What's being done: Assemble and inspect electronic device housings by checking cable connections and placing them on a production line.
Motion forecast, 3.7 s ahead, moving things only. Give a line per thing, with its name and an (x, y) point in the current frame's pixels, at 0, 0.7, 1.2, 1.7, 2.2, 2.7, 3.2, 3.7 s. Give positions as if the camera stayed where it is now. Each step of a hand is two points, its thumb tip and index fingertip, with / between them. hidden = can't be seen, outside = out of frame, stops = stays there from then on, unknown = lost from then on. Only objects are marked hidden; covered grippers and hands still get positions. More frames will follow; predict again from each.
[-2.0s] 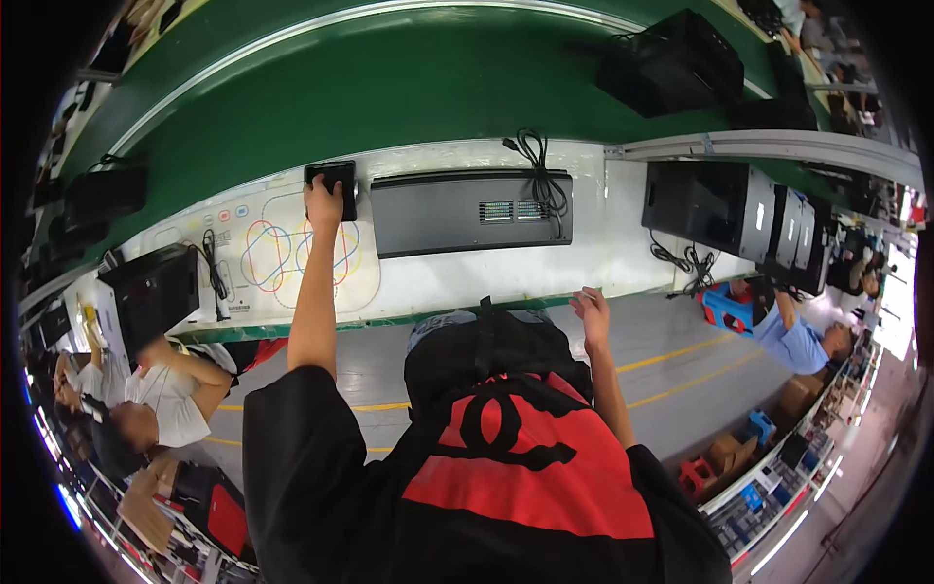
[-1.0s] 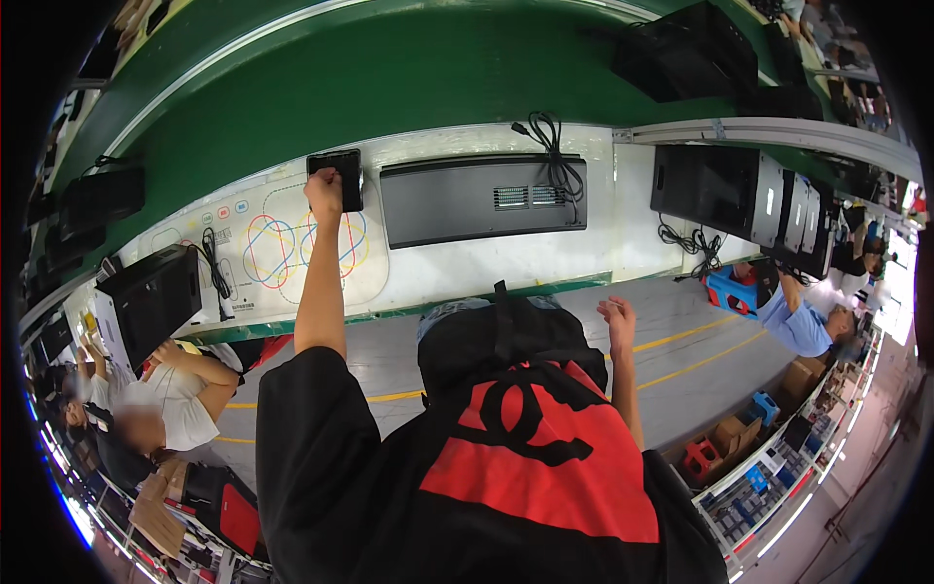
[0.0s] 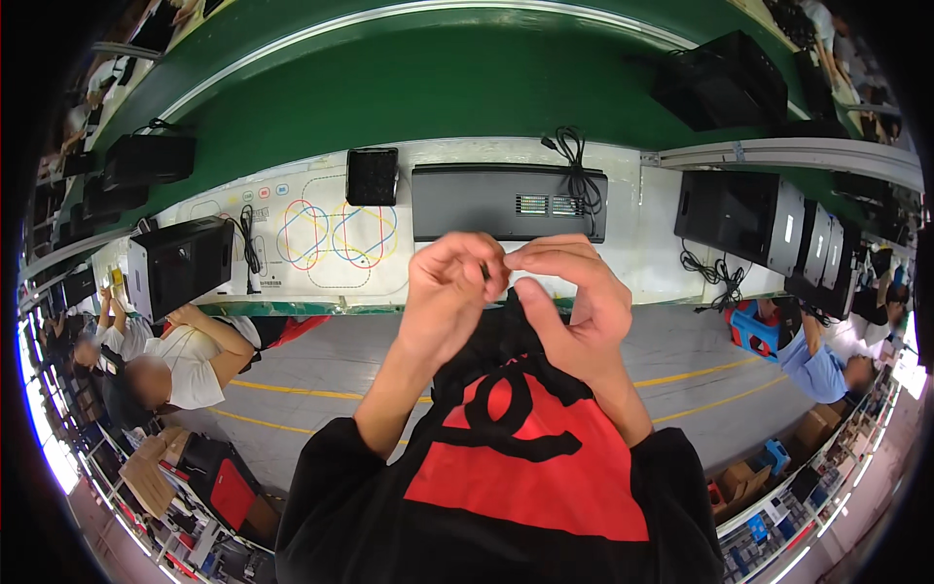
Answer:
small black plugs: (485, 272) hidden hidden hidden hidden hidden (536, 253) hidden
left hand: (470, 264)/(484, 248) (557, 305)/(555, 279) (568, 304)/(569, 288) (537, 280)/(536, 276) (524, 267)/(526, 264) (508, 246)/(512, 242) (521, 249)/(530, 242) (550, 266)/(565, 259)
right hand: (528, 281)/(533, 259) (577, 308)/(600, 299) (588, 312)/(607, 309) (605, 241)/(616, 243) (604, 242)/(610, 244) (600, 252)/(600, 241) (599, 254)/(598, 248) (598, 271)/(607, 274)

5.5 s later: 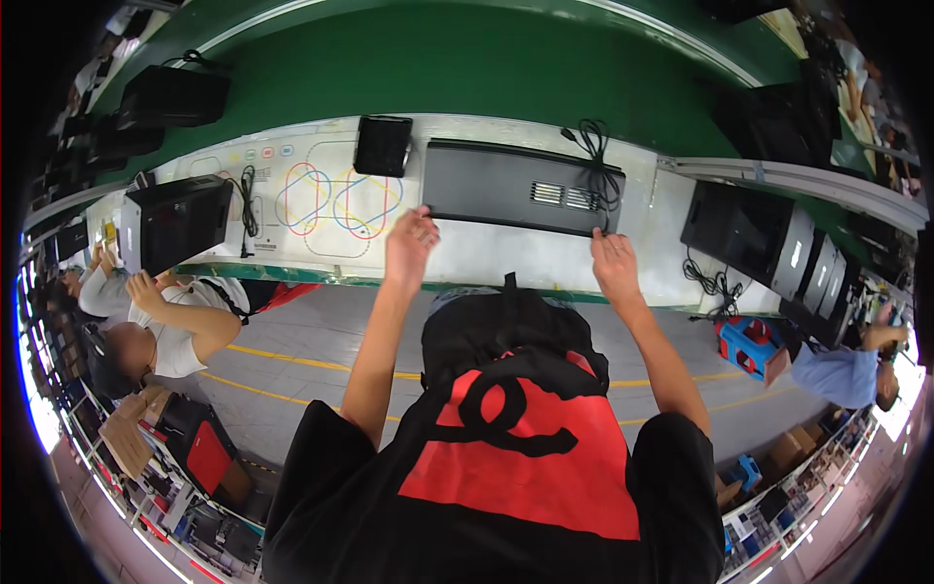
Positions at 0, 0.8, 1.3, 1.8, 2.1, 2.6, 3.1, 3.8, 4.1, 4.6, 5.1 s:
black device housing with power cord: (521, 187) (521, 187) (521, 187) (521, 187) (521, 187) (521, 187) (521, 187) (511, 190) (523, 185) (532, 184) (527, 205)
left hand: (412, 210)/(428, 211) (384, 134)/(381, 128) (407, 198)/(417, 180) (471, 277)/(476, 254) (489, 281)/(491, 271) (449, 248)/(466, 257) (423, 250)/(439, 255) (413, 188)/(425, 178) (408, 181)/(420, 173) (437, 179)/(425, 169) (389, 158)/(385, 152)
right hand: (598, 248)/(596, 238) (594, 244)/(593, 239) (565, 245)/(570, 241) (508, 288)/(511, 298) (504, 297)/(517, 305) (531, 222)/(534, 223) (534, 219)/(532, 207) (598, 222)/(604, 232) (607, 210)/(596, 201) (630, 179)/(615, 177) (633, 227)/(631, 216)

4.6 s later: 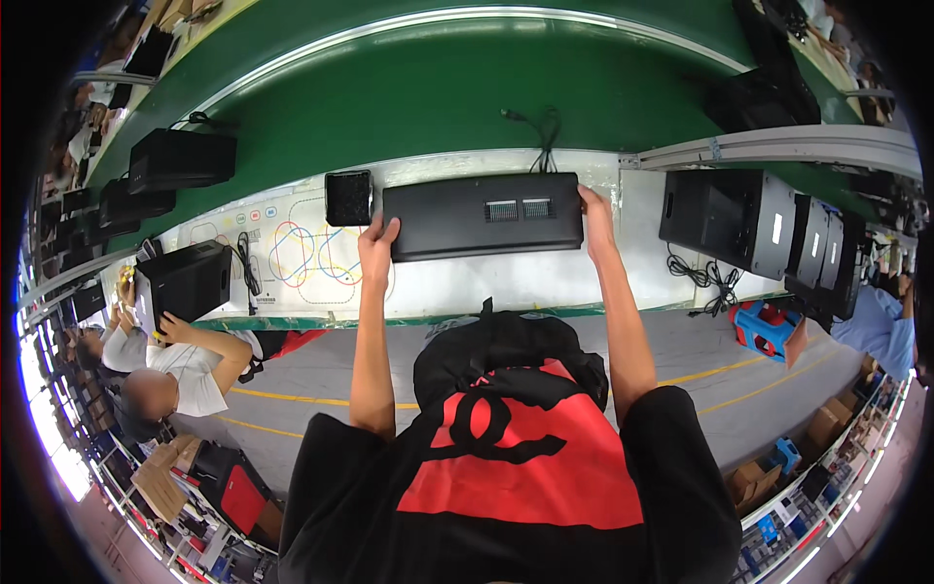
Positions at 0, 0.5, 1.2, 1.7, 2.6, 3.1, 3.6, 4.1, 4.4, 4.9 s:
black device housing with power cord: (483, 215) (484, 234) stops
small black plugs: hidden hidden hidden hidden hidden hidden (346, 197) (427, 304) hidden hidden
left hand: (397, 223)/(390, 215) (361, 207)/(357, 202) (363, 196)/(358, 188) (354, 193)/(350, 183) (365, 195)/(366, 188) (362, 201)/(363, 200) (343, 203)/(343, 193) (416, 305)/(420, 278) (469, 303)/(474, 282) (505, 249)/(503, 242)
right hand: (585, 189)/(574, 189) (600, 237)/(598, 226) (613, 311)/(614, 303) (617, 309)/(618, 302) (608, 317)/(611, 310) (608, 320)/(610, 314) (601, 311)/(605, 304) (444, 303)/(441, 291) (492, 306)/(496, 305) (585, 219)/(593, 222)

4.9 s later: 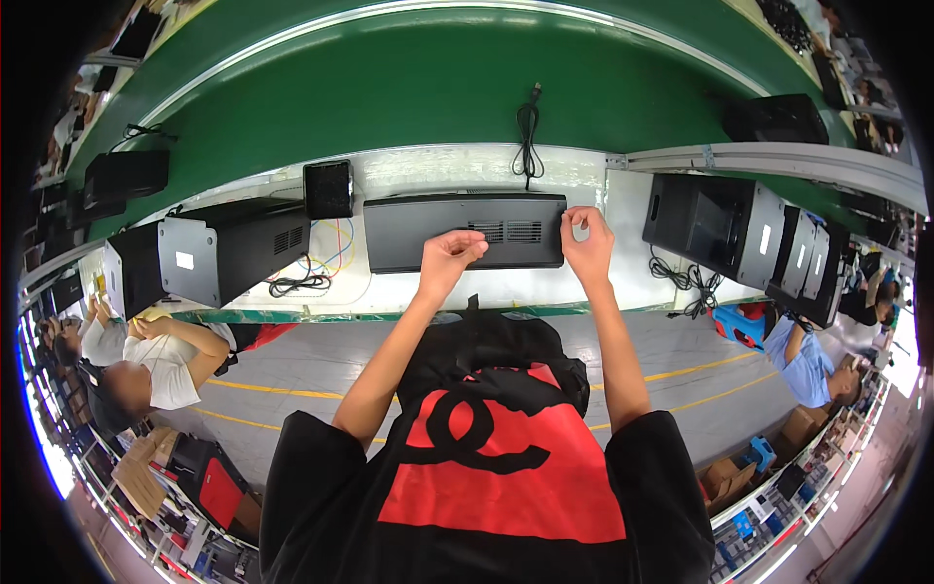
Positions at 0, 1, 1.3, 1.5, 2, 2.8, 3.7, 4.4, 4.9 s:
black device housing with power cord: (466, 231) (466, 231) (466, 231) (466, 231) (466, 231) (466, 231) (466, 231) (466, 227) (422, 124)
left hand: (486, 247)/(484, 239) (452, 234)/(458, 226) (430, 255)/(431, 233) (423, 276)/(427, 244) (421, 272)/(429, 256) (434, 234)/(433, 231) (438, 236)/(435, 235) (401, 264)/(384, 240) (354, 171)/(368, 165)
right hand: (569, 219)/(577, 222) (569, 199)/(568, 186) (567, 201)/(571, 187) (568, 201)/(570, 187) (439, 284)/(438, 283) (479, 206)/(483, 203) (482, 195)/(477, 183) (567, 168)/(547, 191) (460, 66)/(464, 73)

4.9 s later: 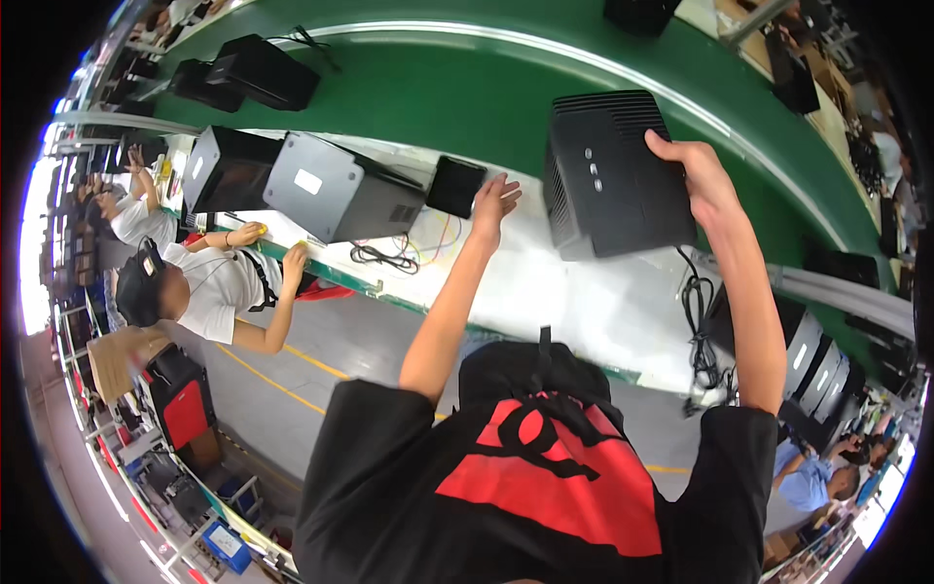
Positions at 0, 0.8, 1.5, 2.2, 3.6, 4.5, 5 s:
black device housing with power cord: (616, 175) (695, 125) (732, 152) stops
black device housing with power cord: (340, 190) (342, 184) (374, 321) (661, 229) (577, 269) (580, 243) (580, 243)
left hand: (498, 179)/(505, 180) (291, 187)/(297, 182) (116, 316)/(138, 270) (644, 183)/(663, 179) (484, 256)/(495, 264) (462, 195)/(453, 188) (459, 181)/(456, 175)
right hand: (653, 144)/(645, 148) (732, 127)/(723, 127) (475, 300)/(452, 347) (693, 335)/(679, 325) (661, 242)/(667, 243) (660, 304)/(665, 299) (635, 378)/(646, 376)

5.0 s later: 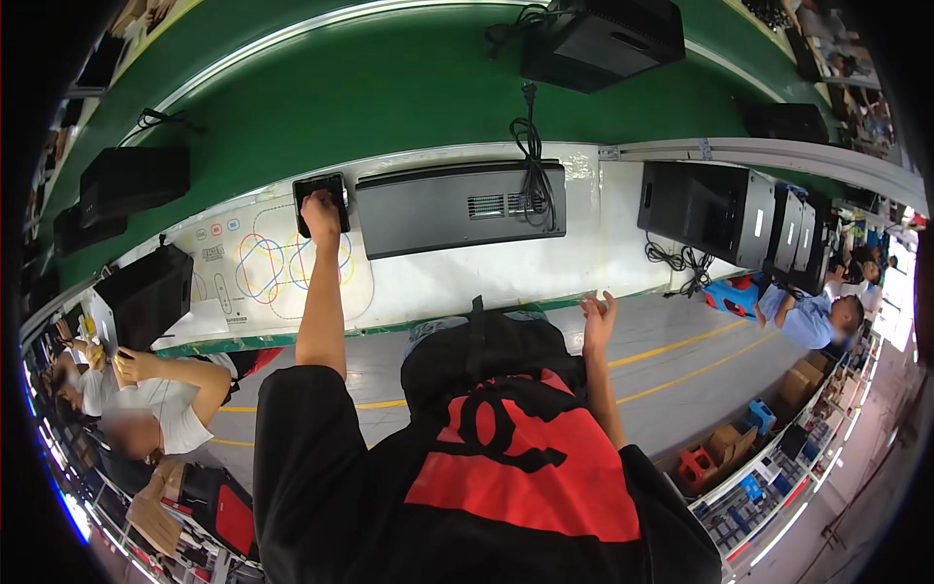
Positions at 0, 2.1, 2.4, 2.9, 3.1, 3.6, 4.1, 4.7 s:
small black plugs: hidden hidden (515, 328) (540, 332) (543, 332) hidden hidden hidden
left hand: (328, 194)/(324, 189) (423, 263)/(428, 249) (503, 328)/(511, 313) (537, 316)/(541, 308) (544, 317)/(551, 311) (524, 290)/(529, 288) (494, 279)/(500, 278) (496, 262)/(503, 260)
right hand: (593, 299)/(605, 290) (545, 306)/(548, 288) (535, 329)/(544, 317) (566, 316)/(575, 316) (569, 319)/(585, 310) (569, 276)/(582, 275) (566, 236)/(566, 236) (565, 222)/(574, 207)

